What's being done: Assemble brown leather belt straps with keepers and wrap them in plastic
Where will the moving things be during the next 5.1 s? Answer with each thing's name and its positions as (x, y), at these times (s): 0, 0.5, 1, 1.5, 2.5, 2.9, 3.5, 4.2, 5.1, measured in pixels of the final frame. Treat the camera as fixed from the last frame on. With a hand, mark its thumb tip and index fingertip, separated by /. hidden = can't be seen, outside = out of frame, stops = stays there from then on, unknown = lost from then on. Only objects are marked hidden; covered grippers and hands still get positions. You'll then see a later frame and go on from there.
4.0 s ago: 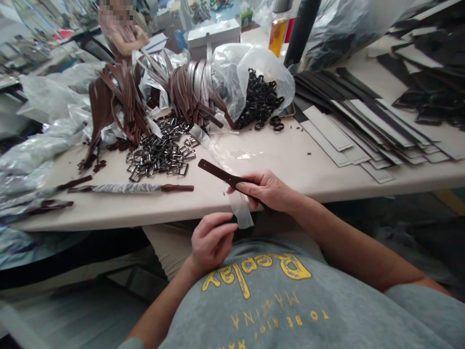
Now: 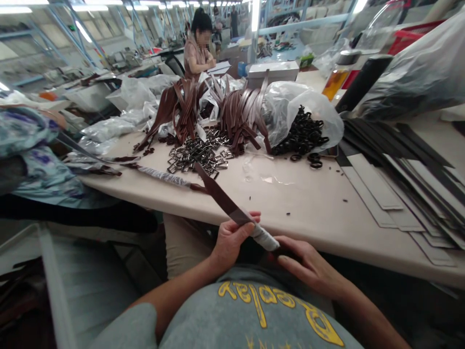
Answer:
brown leather strap: (248, 225) (270, 243) (294, 258) (280, 255) (278, 251) (285, 238) (300, 223) (275, 204) (265, 219)
clear plastic sleeve: (260, 235) (284, 257) (318, 274) hidden hidden hidden hidden hidden hidden
small brown keeper loop: hidden hidden hidden hidden hidden hidden hidden (254, 194) (256, 213)
left hand: (257, 226)/(260, 224) (222, 194)/(229, 194) (242, 216)/(235, 205) (265, 241)/(258, 243) (272, 254)/(276, 249) (259, 213)/(260, 211) (214, 156)/(213, 156) (254, 193)/(246, 193) (256, 212)/(253, 209)
right hand: (275, 253)/(269, 254) (294, 260)/(288, 273) (332, 274)/(319, 273) (282, 258)/(280, 264) (284, 251)/(280, 261) (294, 239)/(287, 245) (303, 226)/(297, 231) (280, 205)/(273, 216) (263, 224)/(267, 228)

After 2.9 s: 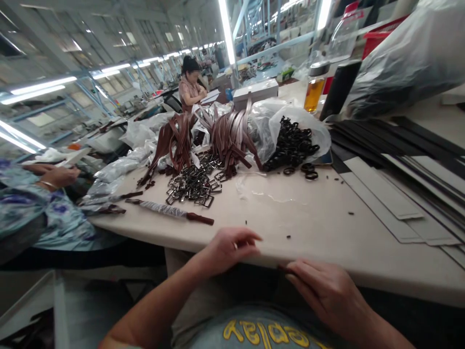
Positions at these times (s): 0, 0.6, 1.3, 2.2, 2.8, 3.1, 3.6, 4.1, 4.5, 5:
brown leather strap: (285, 270) (300, 250) (263, 233) (260, 248) (258, 256) (257, 263) (253, 274) (242, 255) (253, 269) (375, 284)
clear plastic sleeve: hidden hidden hidden hidden hidden hidden hidden (263, 269) (263, 283) (332, 284)
small brown keeper loop: hidden hidden (243, 222) (248, 242) (241, 243) (249, 256) (250, 269) (211, 228) (228, 236) outside
left hand: (253, 242)/(256, 238) (207, 181)/(206, 182) (240, 222)/(235, 220) (246, 243)/(245, 238) (243, 245)/(241, 240) (249, 261)/(247, 250) (247, 274)/(246, 264) (223, 259)/(245, 212) (232, 253)/(247, 222) (273, 300)/(275, 298)
right hand: (293, 272)/(288, 279) (302, 253)/(299, 258) (266, 234)/(266, 245) (259, 254)/(265, 258) (258, 268)/(266, 265) (263, 278)/(270, 283) (260, 294)/(258, 286) (265, 281)/(269, 295) (258, 292)/(256, 298) (381, 293)/(349, 282)

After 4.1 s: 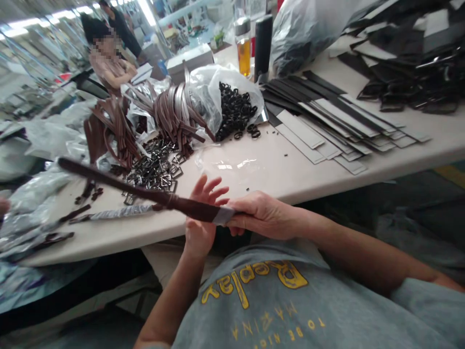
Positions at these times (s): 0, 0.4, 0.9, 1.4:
brown leather strap: (207, 212) (219, 219) (301, 193) (254, 238)
clear plastic sleeve: (227, 215) (229, 225) (278, 206) hidden
small brown keeper loop: (171, 201) (191, 201) (391, 136) hidden
left hand: (185, 218)/(202, 176) (195, 212)/(206, 185) (246, 238)/(248, 236) (249, 244)/(254, 233)
right hand: (230, 222)/(236, 232) (224, 231)/(228, 239) (299, 193)/(286, 198) (265, 245)/(270, 249)

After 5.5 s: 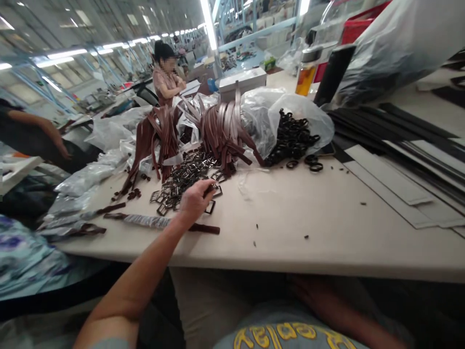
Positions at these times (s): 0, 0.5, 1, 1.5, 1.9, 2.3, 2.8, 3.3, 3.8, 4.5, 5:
brown leather strap: hidden hidden hidden (312, 302) (289, 271) (291, 283) (290, 287) (282, 291) (281, 293) (280, 297) (244, 262)
small brown keeper loop: hidden hidden (220, 207) (226, 205) (281, 266) (285, 282) (288, 287) (276, 286) (276, 288) hidden hidden
handful of brown keeper loops: (213, 186) (225, 192) (226, 198) stops
left hand: (211, 189)/(212, 182) (223, 193)/(227, 179) (220, 210)/(221, 205) (229, 210)/(227, 204) (283, 280)/(275, 260) (285, 292)/(296, 270) (288, 297)/(285, 283) (277, 294)/(273, 281) (278, 298)/(274, 283) (282, 310)/(272, 290) unknown

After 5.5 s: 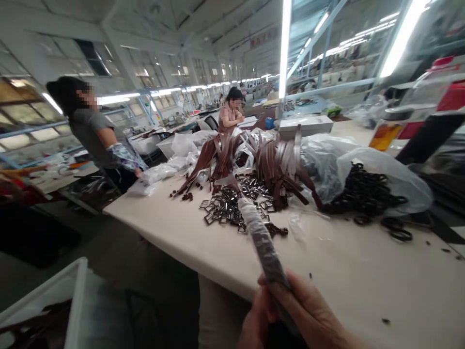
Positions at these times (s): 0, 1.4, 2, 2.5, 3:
right hand: (275, 285)/(262, 294) (335, 207)/(325, 203) (269, 158)/(284, 157) unknown

